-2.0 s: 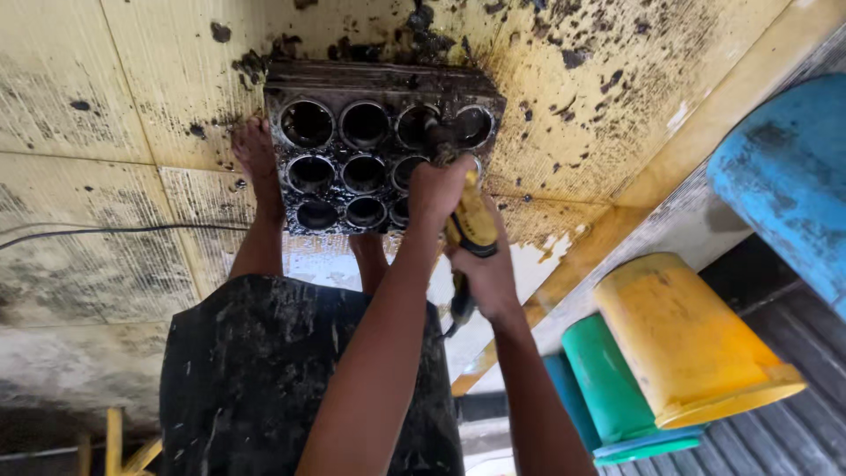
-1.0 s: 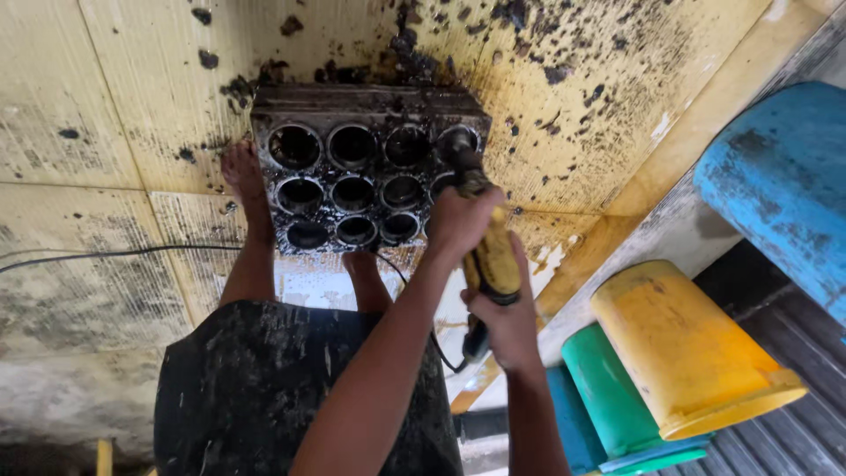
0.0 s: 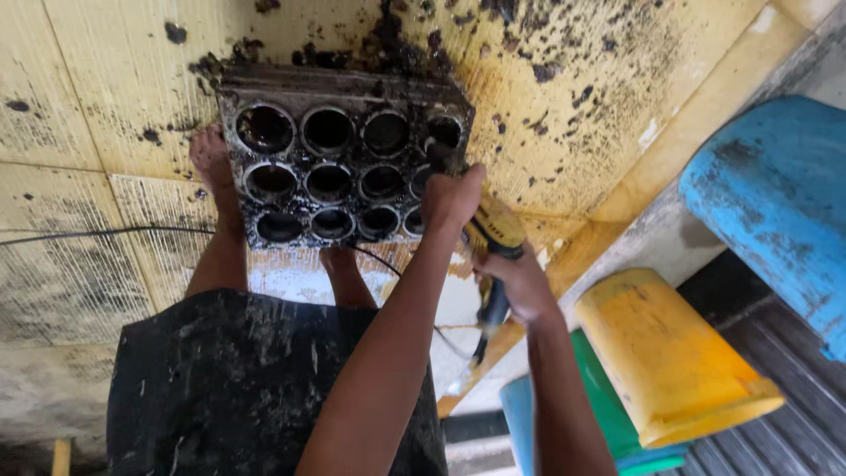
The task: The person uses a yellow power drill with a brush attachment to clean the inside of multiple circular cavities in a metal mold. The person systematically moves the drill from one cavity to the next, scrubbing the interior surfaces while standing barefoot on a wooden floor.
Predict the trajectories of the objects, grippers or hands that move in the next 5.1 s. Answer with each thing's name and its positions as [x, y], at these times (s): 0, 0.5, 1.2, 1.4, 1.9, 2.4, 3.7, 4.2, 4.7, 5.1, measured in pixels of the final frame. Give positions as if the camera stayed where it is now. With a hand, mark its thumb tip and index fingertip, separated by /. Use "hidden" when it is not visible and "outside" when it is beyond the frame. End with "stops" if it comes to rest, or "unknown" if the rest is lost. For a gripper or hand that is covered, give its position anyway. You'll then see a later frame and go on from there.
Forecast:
yellow corded power drill: [492, 225] [389, 233] [375, 223] [374, 221] [365, 218] [365, 241] [328, 230] [340, 233] [320, 229] [324, 225]
left hand: [483, 166]/[460, 192] [370, 178]/[370, 194] [372, 160]/[373, 182] [372, 162]/[373, 183] [372, 159]/[373, 189] [370, 183]/[358, 214] [326, 171]/[333, 194] [336, 172]/[318, 196] [319, 162]/[326, 179] [318, 163]/[327, 187]
right hand: [477, 262]/[475, 220] [382, 290]/[397, 214] [350, 268]/[388, 201] [347, 262]/[383, 197] [336, 262]/[373, 192] [323, 276]/[356, 216] [294, 278]/[335, 203] [292, 277]/[310, 229] [284, 272]/[324, 195] [290, 270]/[324, 195]

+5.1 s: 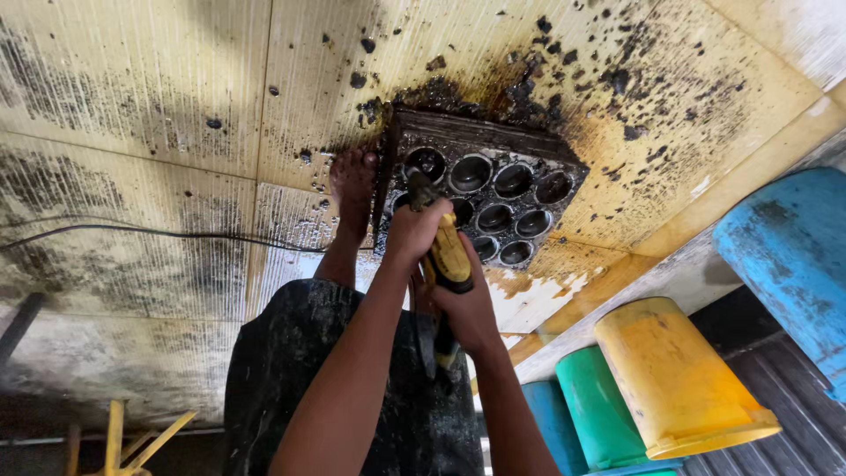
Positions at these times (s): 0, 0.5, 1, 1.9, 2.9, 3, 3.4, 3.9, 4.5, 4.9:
yellow corded power drill: [448, 254] [444, 250] [451, 300] [521, 265] [574, 344] [566, 336] [517, 294] stops
greasy twelve-cup metal mold tray: hidden hidden hidden outside [493, 198] [494, 201] [489, 217] stops
left hand: [448, 203]/[443, 219] [441, 201]/[439, 218] [445, 237]/[442, 246] outside [372, 163]/[358, 135] [368, 159]/[349, 141] [529, 253]/[511, 260] [519, 257]/[505, 261] [517, 257]/[497, 260] [519, 254]/[506, 254]
right hand: [432, 290]/[455, 232] [429, 294]/[452, 230] [419, 377]/[466, 322] [503, 301]/[505, 273] [569, 387]/[563, 369] [558, 377]/[554, 361] [504, 330]/[519, 306] [498, 327]/[511, 304] [491, 330]/[505, 310] [502, 329]/[518, 303]

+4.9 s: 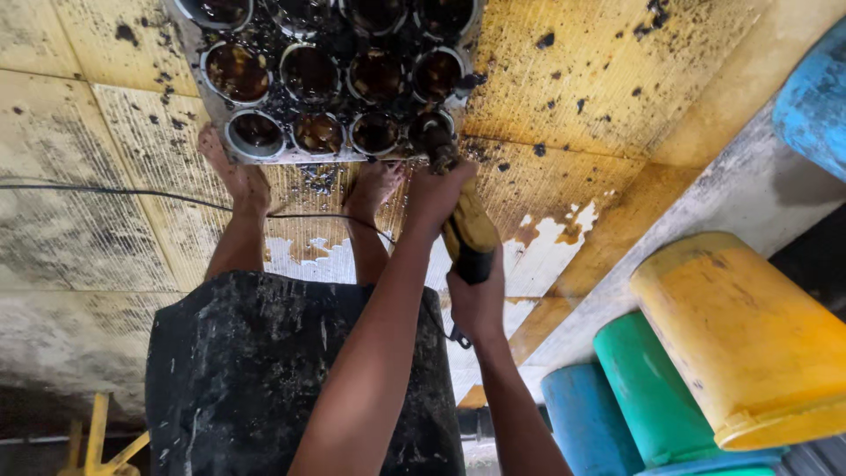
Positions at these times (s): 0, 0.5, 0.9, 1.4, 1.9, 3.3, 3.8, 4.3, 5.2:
yellow corded power drill: [468, 227] [452, 242] [408, 228] [422, 223] [426, 220] [374, 223] [371, 235] [380, 221] [341, 210]
left hand: [468, 164]/[459, 173] [452, 183]/[446, 187] [414, 174]/[405, 174] [426, 168]/[414, 172] [432, 163]/[413, 160] [381, 161]/[372, 166] [385, 161]/[373, 176] [386, 156]/[376, 166] [346, 151]/[345, 172]
right hand: [454, 271]/[473, 232] [435, 289]/[471, 224] [393, 282]/[426, 216] [398, 275]/[420, 227] [400, 263]/[419, 226] [332, 269]/[368, 213] [342, 283]/[369, 234] [352, 271]/[371, 230] [308, 272]/[347, 203]

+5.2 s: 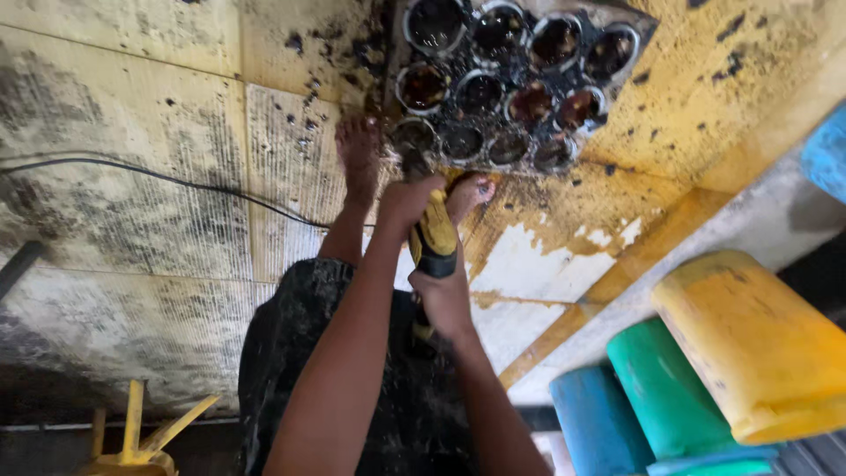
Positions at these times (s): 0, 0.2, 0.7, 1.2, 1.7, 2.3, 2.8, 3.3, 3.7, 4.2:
yellow corded power drill: [434, 230] [433, 230] [432, 230] [459, 206] [451, 209] [446, 204] [429, 188] [471, 188] [475, 197] [471, 185]
left hand: [440, 181]/[430, 196] [439, 177]/[427, 193] [435, 179]/[429, 193] [463, 161]/[452, 176] [460, 157]/[440, 169] [455, 152]/[443, 169] [434, 136]/[436, 157] [476, 141]/[469, 157] [479, 141]/[462, 158] [469, 127]/[459, 151]
right hand: [412, 281]/[445, 225] [413, 278]/[442, 224] [412, 277]/[443, 219] [436, 266]/[474, 202] [429, 258]/[466, 191] [421, 247]/[453, 195] [416, 246]/[455, 176] [438, 234]/[474, 180] [444, 225]/[475, 179] [453, 238]/[483, 176]

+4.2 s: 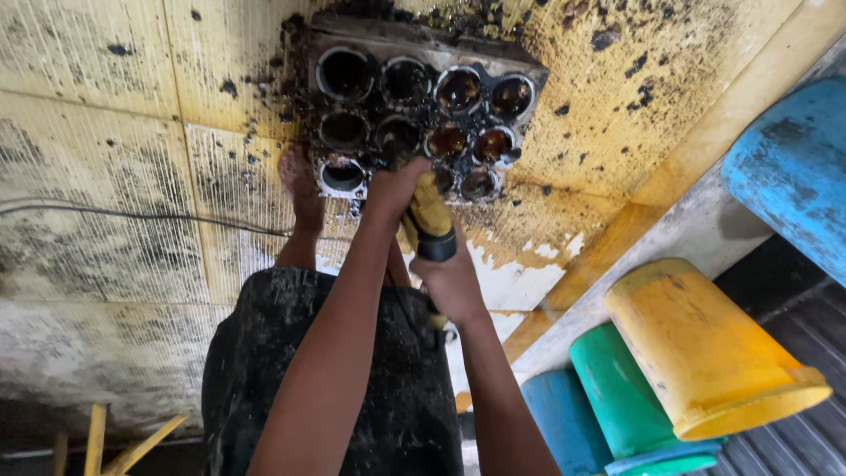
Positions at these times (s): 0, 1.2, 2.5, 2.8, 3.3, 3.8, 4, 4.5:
yellow corded power drill: [428, 214] [460, 215] [466, 225] [508, 235] [511, 222] [497, 218] [502, 233] [518, 196]
left hand: [425, 161]/[419, 179] [460, 167]/[454, 174] [464, 171]/[460, 181] [519, 189]/[501, 199] [517, 180]/[498, 191] [503, 177]/[490, 183] [510, 187]/[494, 199] [526, 143]/[514, 155]
right hand: [410, 267]/[438, 207] [441, 263]/[465, 211] [456, 269]/[476, 213] [487, 286]/[505, 255] [492, 269]/[497, 250] [482, 263]/[502, 228] [485, 272]/[495, 250] [499, 235]/[531, 190]

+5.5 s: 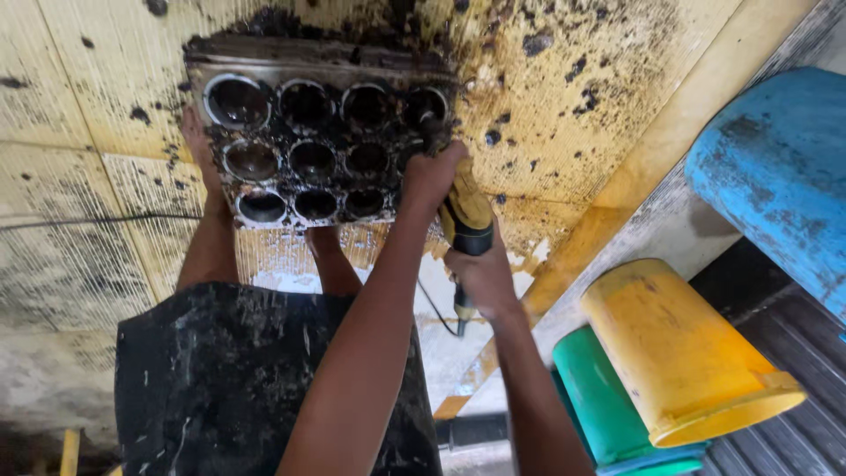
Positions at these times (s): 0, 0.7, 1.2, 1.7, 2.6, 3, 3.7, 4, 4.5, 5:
yellow corded power drill: [465, 206] [404, 212] [416, 200] [428, 192] [457, 232] [499, 207] [365, 200] [363, 200] [362, 203] [357, 212]
left hand: [465, 148]/[454, 169] [412, 151]/[406, 167] [419, 137]/[411, 164] [422, 131]/[407, 154] [459, 170]/[449, 190] [506, 148]/[489, 171] [365, 141]/[365, 166] [368, 144]/[363, 168] [354, 138]/[357, 166] [354, 140]/[355, 171]
right hand: [450, 257]/[467, 213] [376, 258]/[407, 210] [399, 247]/[421, 205] [406, 235]/[421, 203] [432, 285]/[448, 252] [468, 250]/[470, 237] [317, 247]/[365, 179] [317, 242]/[356, 186] [339, 255]/[372, 193] [326, 258]/[351, 224]

